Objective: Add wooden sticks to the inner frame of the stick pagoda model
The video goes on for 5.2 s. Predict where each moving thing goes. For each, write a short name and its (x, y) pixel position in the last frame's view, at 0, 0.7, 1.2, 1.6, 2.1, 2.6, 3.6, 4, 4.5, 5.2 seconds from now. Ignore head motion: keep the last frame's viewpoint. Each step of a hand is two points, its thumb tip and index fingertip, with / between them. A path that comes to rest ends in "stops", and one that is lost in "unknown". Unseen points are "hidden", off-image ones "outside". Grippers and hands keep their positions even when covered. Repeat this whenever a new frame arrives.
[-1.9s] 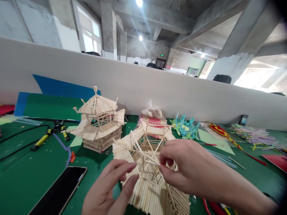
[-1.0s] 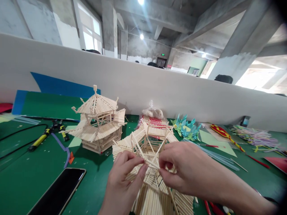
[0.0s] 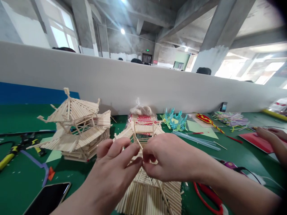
short wooden stick: (143, 162) (150, 161) (150, 160) (149, 159) (149, 159) (150, 159) (142, 161) (142, 161) (135, 161) (136, 161)
left hand: (136, 161)/(142, 162) (136, 162)/(142, 161) (133, 163)/(141, 159) (132, 164)/(139, 160) (133, 162)/(140, 160) (133, 162)/(140, 161) (122, 163)/(126, 153) (120, 159)/(130, 155) (121, 159)/(131, 157) (122, 161)/(131, 158)
right hand: (148, 163)/(153, 169) (165, 170)/(159, 163) (162, 166)/(160, 165) (163, 166)/(161, 165) (163, 166)/(161, 165) (163, 166)/(162, 165) (166, 165)/(161, 156) (153, 166)/(148, 159) (137, 160)/(141, 167) (138, 159)/(142, 168)

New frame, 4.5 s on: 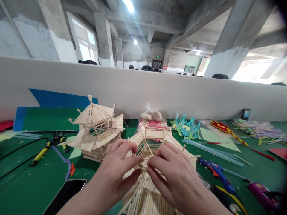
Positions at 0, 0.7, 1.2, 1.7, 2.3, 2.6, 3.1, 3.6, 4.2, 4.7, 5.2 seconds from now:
short wooden stick: (147, 167) (147, 166) (152, 166) (152, 166) (152, 166) (152, 166) (152, 166) (152, 166) (152, 166) (148, 167) (147, 167)
left hand: (135, 162)/(144, 162) (135, 165)/(144, 163) (134, 166)/(142, 167) (165, 173)/(173, 165) (170, 172)/(174, 166) (169, 171)/(174, 166) (169, 171)/(173, 166) (146, 167)/(153, 156) (138, 174)/(139, 172) (139, 169)/(139, 176) (140, 170)/(140, 177)
right hand: (150, 165)/(154, 174) (151, 164)/(155, 174) (181, 171)/(177, 157) (172, 174)/(169, 171) (173, 173)/(169, 173) (174, 174)/(170, 174) (174, 174)/(170, 173) (175, 176)/(171, 165) (160, 173)/(154, 166) (148, 166)/(148, 172) (147, 166)/(147, 172)

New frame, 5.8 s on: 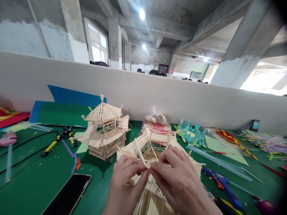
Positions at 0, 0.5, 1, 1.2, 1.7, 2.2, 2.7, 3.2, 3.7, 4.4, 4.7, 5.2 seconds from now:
short wooden stick: (151, 168) (162, 170) (162, 170) (162, 170) (150, 167) (150, 167) (150, 167) (150, 167) (150, 167) (158, 167) stops
left hand: (147, 170)/(146, 178) (141, 183)/(142, 174) (144, 176)/(145, 168) (145, 176)/(145, 172) (146, 172)/(148, 172) (147, 172)/(149, 174) (147, 172)/(149, 176) (147, 171)/(149, 175) (146, 172)/(149, 177) (144, 174)/(146, 172) (144, 174)/(146, 165) (151, 166)/(154, 166)
right hand: (155, 167)/(155, 173) (197, 181)/(192, 170) (201, 194)/(197, 185) (174, 179)/(165, 171) (155, 168)/(152, 171) (155, 168)/(153, 172) (155, 167)/(154, 172) (155, 168)/(155, 173) (155, 167)/(156, 174) (165, 174)/(160, 164) (204, 173)/(199, 165) (215, 187)/(209, 179)

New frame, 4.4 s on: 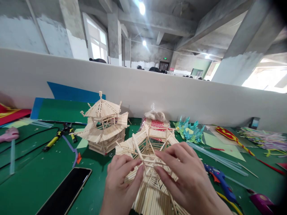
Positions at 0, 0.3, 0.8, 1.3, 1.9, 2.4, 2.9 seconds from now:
short wooden stick: (154, 162) (154, 162) (154, 162) (157, 158) (160, 158) stops
left hand: (141, 167)/(143, 165) (140, 166)/(142, 158) (147, 159)/(150, 159) (165, 165)/(173, 162) (164, 165)/(174, 163) (149, 170)/(151, 158) (109, 195)/(116, 184)
right hand: (160, 166)/(155, 156) (197, 166)/(193, 158) (208, 178)/(203, 171) (184, 173)/(178, 164) (183, 172)/(175, 164) (201, 172)/(196, 161) (203, 175)/(202, 161)

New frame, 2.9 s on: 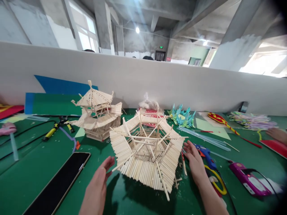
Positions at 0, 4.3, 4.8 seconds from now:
short wooden stick: hidden (170, 193) (156, 178)
left hand: (101, 168)/(109, 161) (173, 207)/(181, 202) unknown
right hand: (187, 151)/(188, 140) outside (214, 178)/(215, 173)

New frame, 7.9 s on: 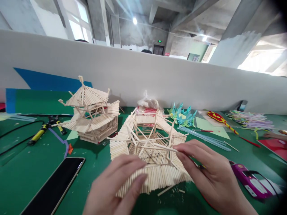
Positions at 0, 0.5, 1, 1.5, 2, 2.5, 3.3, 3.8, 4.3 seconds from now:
short wooden stick: (161, 148) (154, 142) (153, 143) (153, 144) (159, 144) (166, 144) (162, 143) (160, 144) (159, 144)
right hand: (179, 158)/(174, 156) (168, 148)/(162, 145) (165, 146)/(160, 144) (165, 145)/(160, 144) (166, 145)/(162, 140) (174, 150)/(177, 136) (179, 145)/(173, 141) (179, 148)/(173, 144) (178, 148)/(173, 144)

